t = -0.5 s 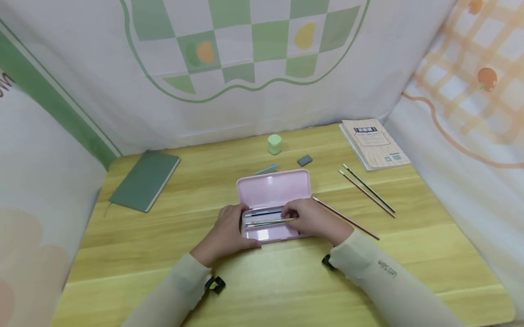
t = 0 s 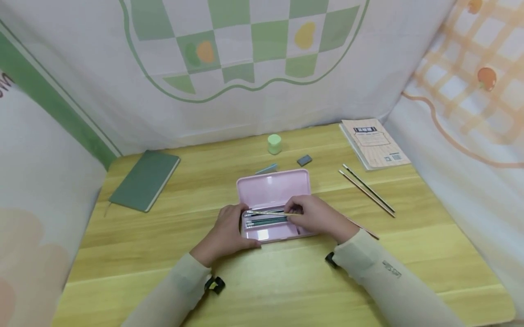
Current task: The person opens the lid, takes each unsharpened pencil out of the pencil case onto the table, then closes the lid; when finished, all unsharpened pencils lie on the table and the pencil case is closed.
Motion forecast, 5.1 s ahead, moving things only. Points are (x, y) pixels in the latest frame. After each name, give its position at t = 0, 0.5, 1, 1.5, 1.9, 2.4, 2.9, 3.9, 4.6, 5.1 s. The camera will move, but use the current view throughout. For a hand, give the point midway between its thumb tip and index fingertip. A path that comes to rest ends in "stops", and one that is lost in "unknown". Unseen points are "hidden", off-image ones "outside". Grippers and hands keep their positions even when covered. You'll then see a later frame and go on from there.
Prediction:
yellow pencil: (279, 213) (294, 203) (320, 191) (360, 178) (370, 182) (369, 189) (369, 193) stops
right hand: (298, 217) (314, 208) (340, 196) (377, 185) (384, 187) (386, 194) (385, 190) (305, 211) (299, 216) (297, 217)

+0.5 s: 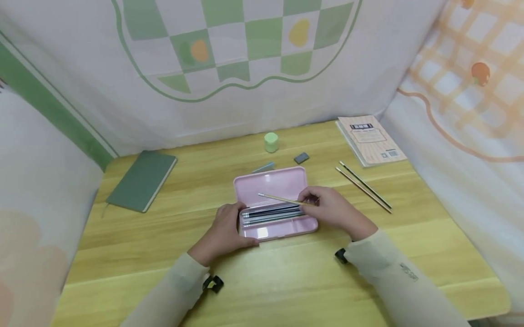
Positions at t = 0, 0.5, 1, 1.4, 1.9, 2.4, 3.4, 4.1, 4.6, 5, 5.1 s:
yellow pencil: (291, 201) (316, 188) (357, 175) (367, 179) (365, 186) (365, 190) stops
right hand: (311, 205) (337, 193) (373, 181) (381, 184) (383, 190) (382, 186) (302, 209) (296, 214) stops

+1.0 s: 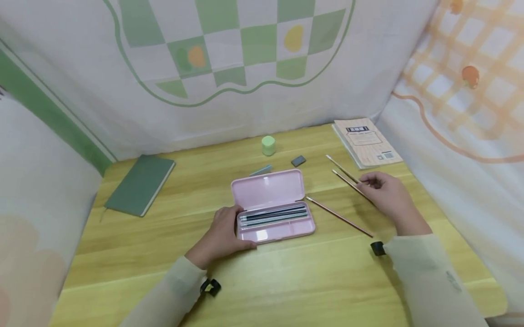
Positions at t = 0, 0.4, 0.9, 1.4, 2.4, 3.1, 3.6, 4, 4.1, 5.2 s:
yellow pencil: (352, 177) (362, 180) (361, 187) (361, 192) stops
teal pencil: hidden hidden hidden hidden (271, 222) (271, 222) (270, 222) (271, 223) (271, 223) (298, 194)
right hand: (368, 183) (376, 185) (379, 192) (378, 188) (299, 210) (293, 216) (291, 217) (291, 218) (292, 219) (320, 199)

